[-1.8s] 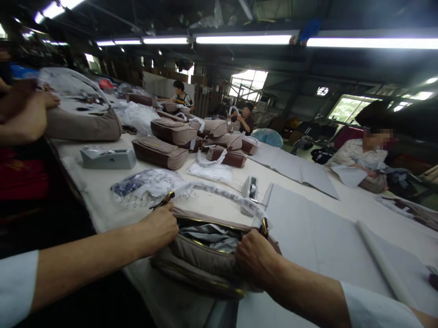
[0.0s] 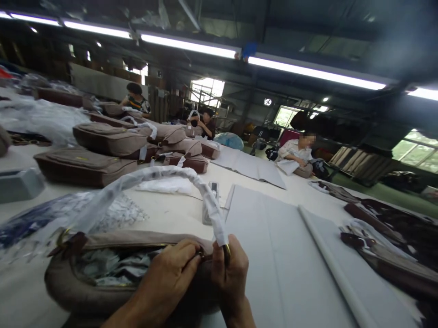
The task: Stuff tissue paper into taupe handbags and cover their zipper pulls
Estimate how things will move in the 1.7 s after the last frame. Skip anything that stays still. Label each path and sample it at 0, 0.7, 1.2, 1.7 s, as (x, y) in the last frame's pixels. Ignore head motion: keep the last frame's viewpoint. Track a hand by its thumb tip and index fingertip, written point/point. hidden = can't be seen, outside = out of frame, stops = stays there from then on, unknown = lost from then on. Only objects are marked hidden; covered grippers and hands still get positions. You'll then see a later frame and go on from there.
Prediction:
taupe handbag with wrapped handle: (130, 278) (155, 289) (171, 264) (158, 273)
left hand: (196, 254)/(200, 263) (96, 231)/(99, 236) outside/(12, 289) (110, 306)/(114, 258)
right hand: (219, 247)/(215, 259) (205, 269)/(208, 283) outside (160, 282)/(164, 241)

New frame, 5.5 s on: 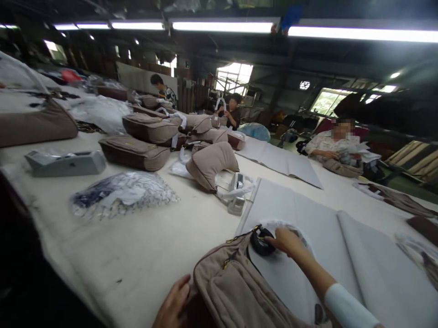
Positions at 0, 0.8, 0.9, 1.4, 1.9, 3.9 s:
taupe handbag with wrapped handle: (243, 290) (243, 290) (243, 290) (236, 291) (158, 284) (205, 270)
coiled dark brown strap: (262, 241) (242, 207) (266, 222) (270, 251) (205, 222) (205, 222)
right hand: (267, 236)/(272, 240) (263, 218)/(262, 212) (266, 218)/(264, 211) (274, 248)/(272, 248) (217, 247)/(212, 239) outside

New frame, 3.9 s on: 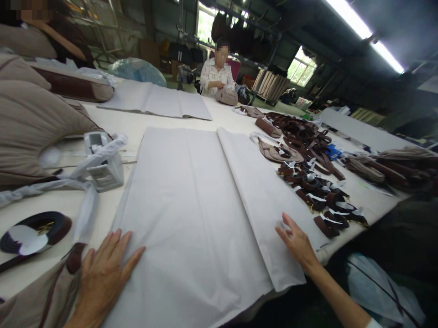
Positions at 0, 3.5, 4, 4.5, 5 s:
white tissue paper sheet: (202, 214) hidden hidden (46, 236) (22, 250)
right hand: (278, 227)/(281, 215) (284, 195)/(282, 189) (296, 187)/(296, 190) (151, 252)/(143, 235) (151, 236)/(148, 225)

